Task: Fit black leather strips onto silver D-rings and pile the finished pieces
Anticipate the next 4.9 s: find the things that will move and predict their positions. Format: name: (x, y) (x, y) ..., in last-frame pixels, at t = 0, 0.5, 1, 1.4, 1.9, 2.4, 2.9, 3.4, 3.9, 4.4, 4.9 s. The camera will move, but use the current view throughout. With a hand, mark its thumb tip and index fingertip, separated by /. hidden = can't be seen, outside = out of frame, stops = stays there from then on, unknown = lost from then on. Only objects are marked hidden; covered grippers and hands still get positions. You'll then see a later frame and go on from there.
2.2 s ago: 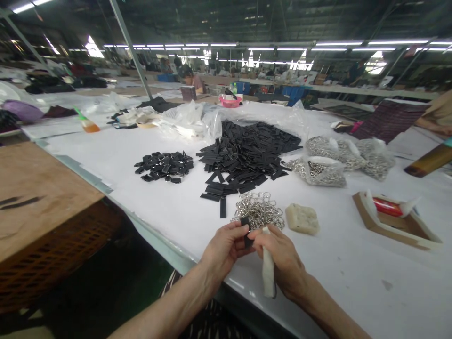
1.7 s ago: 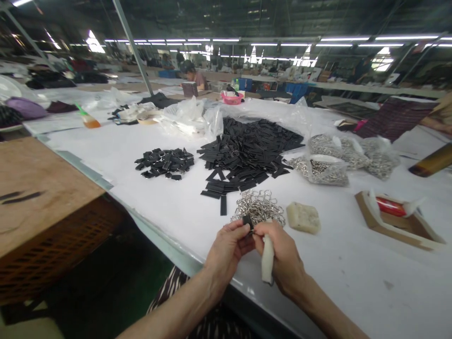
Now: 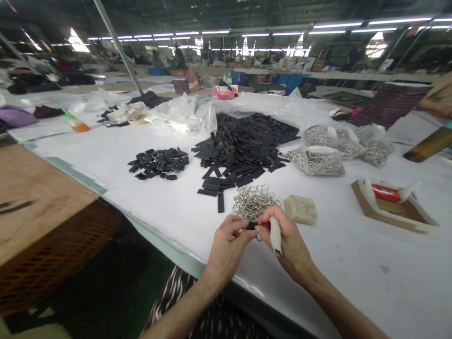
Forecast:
white-handled pointed tool: (275, 234) (272, 235) (270, 237) (271, 235) (272, 235) (313, 218) (340, 200) (329, 199) (345, 199) (328, 208) (317, 210)
black leather strip: (251, 225) (250, 226) (249, 227) (249, 227) (249, 227) (245, 228) (251, 219) (261, 221) (260, 221) (266, 225) (269, 227)
silver D-ring clasp: (258, 234) hidden hidden hidden hidden (251, 236) (257, 227) (267, 227) (265, 227) hidden hidden
left hand: (256, 231)/(256, 234) (258, 233)/(260, 234) (257, 233)/(258, 235) (257, 232)/(258, 236) (255, 231)/(257, 237) (250, 227)/(251, 233) (257, 221)/(255, 225) (267, 222)/(265, 226) (266, 222)/(266, 227) (272, 226)/(273, 230) (273, 230)/(276, 234)
right hand: (260, 227)/(264, 225) (259, 229)/(262, 228) (258, 230)/(261, 231) (259, 231)/(261, 230) (260, 229)/(263, 230) (288, 210)/(287, 212) (317, 195)/(323, 206) (312, 198)/(316, 207) (320, 196)/(324, 205) (299, 204)/(305, 215) (292, 209)/(300, 222)

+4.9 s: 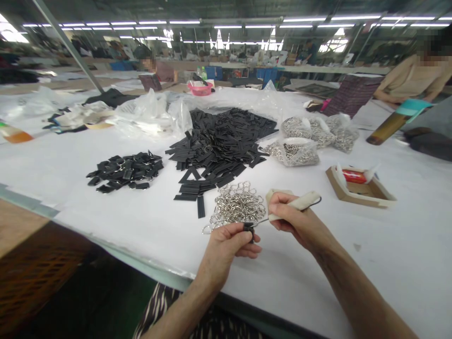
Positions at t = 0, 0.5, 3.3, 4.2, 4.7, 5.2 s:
white-handled pointed tool: (293, 206) (286, 206) hidden hidden (266, 231) (252, 251)
black leather strip: (249, 230) (251, 234) (124, 244) (133, 191) hidden hidden
left hand: (253, 233)/(256, 236) (256, 238)/(259, 247) (116, 242)/(115, 243) (111, 193)/(114, 192) (190, 219)/(196, 216) (200, 209)/(202, 209)

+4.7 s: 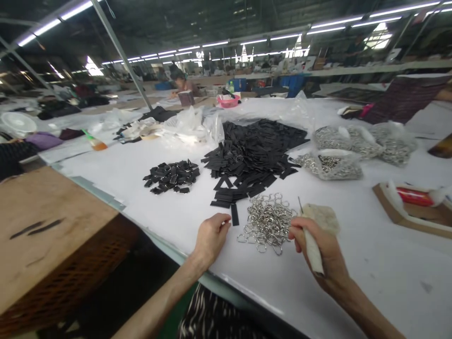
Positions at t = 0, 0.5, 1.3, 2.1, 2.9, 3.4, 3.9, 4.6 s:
white-handled pointed tool: (311, 247) (294, 265) (246, 258) (245, 250) (269, 244) (294, 244) (301, 242) (294, 279)
black leather strip: (234, 215) (238, 209) (221, 233) (213, 240) (235, 244) (267, 251) (268, 252) (257, 245)
silver D-ring clasp: hidden hidden hidden hidden (257, 245) (278, 245) (276, 250) (261, 245)
left hand: (229, 223)/(233, 221) (236, 214)/(237, 214) (221, 236)/(224, 227) (215, 239)/(216, 235) (238, 242)/(242, 243) (269, 252)/(278, 258) (268, 253)/(277, 256) (259, 245)/(263, 235)
right hand: (293, 233)/(290, 230) (283, 247)/(279, 252) (242, 246)/(239, 249) (247, 239)/(240, 244) (257, 238)/(258, 241) (282, 237)/(283, 241) (281, 238)/(285, 242) (277, 256)/(271, 253)

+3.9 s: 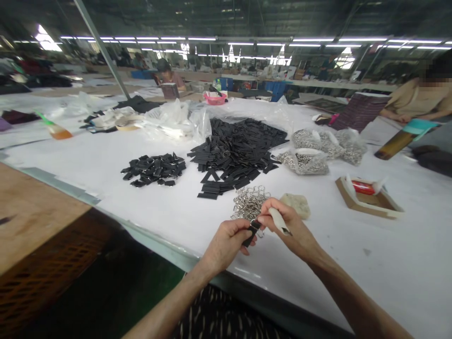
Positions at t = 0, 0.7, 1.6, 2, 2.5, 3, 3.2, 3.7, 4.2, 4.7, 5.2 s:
white-handled pointed tool: (278, 219) (272, 250) (264, 260) (263, 247) (266, 235) (264, 232) (268, 237) (271, 238) (278, 240) (280, 240) (274, 236)
black leather strip: (251, 234) (241, 228) (241, 229) (241, 225) (241, 224) (240, 226) (242, 228) (248, 228) (256, 225) (258, 228) (255, 223)
silver D-ring clasp: (258, 229) (245, 227) (246, 229) (246, 227) (246, 225) (248, 226) (249, 227) hidden hidden hidden hidden
left hand: (251, 234)/(259, 235) (244, 227)/(247, 219) (245, 225)/(241, 224) (244, 223)/(245, 228) (245, 230)/(250, 226) (243, 230)/(249, 232) (244, 232)/(251, 232) (252, 234)/(251, 227) (263, 233)/(268, 230) (262, 234)/(267, 236) (260, 228)/(263, 229)
right hand: (262, 218)/(265, 221) (259, 235)/(254, 232) (255, 240)/(250, 248) (251, 233)/(252, 232) (251, 231)/(256, 228) (250, 232)/(255, 229) (252, 231)/(254, 226) (256, 231)/(259, 229) (265, 231)/(266, 229) (266, 231)/(269, 232) (263, 226)/(265, 225)

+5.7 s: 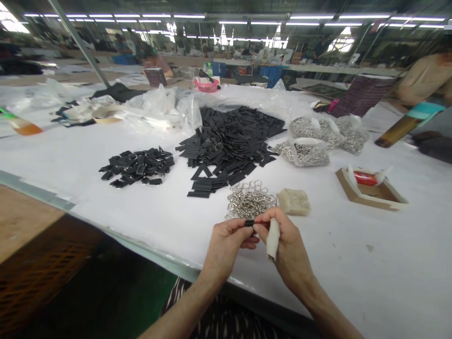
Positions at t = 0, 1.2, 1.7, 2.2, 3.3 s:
white-handled pointed tool: (273, 237) (327, 196) (325, 196) (330, 200) (332, 200)
black leather strip: (249, 223) (271, 215) (269, 217) (270, 216) (270, 226)
left hand: (255, 228)/(258, 230) (277, 216)/(274, 219) (277, 217)/(274, 221) (276, 219)/(277, 220) (274, 228)/(276, 234)
right hand: (259, 225)/(263, 226) (308, 194)/(312, 201) (307, 194)/(311, 201) (303, 201)/(310, 208) (308, 202)/(314, 210)

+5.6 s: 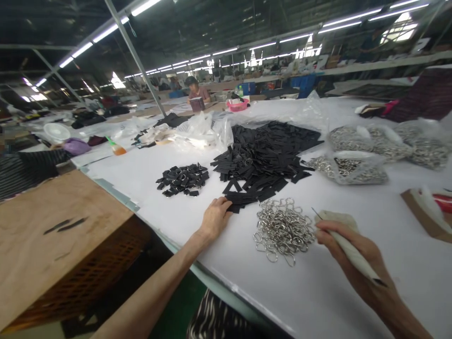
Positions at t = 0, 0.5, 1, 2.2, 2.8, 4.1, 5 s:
white-handled pointed tool: (351, 251) (317, 268) (282, 279) (321, 252) (331, 261) (302, 305) (313, 264)
black leather strip: (232, 209) (240, 231) (243, 229) (281, 254) (283, 253) (272, 254) (279, 247)
silver D-ring clasp: hidden hidden hidden (294, 251) (290, 256) (277, 255) (286, 250)
left hand: (230, 214)/(236, 208) (231, 241)/(244, 232) (231, 238)/(243, 235) (278, 260)/(281, 258) (285, 259)/(283, 258) (275, 249)/(275, 248) (292, 260)/(292, 253)
right hand: (319, 237)/(319, 230) (296, 251)/(295, 253) (277, 253)/(270, 256) (299, 242)/(302, 243) (305, 246)/(302, 242) (290, 272)/(285, 287) (291, 253)/(298, 251)

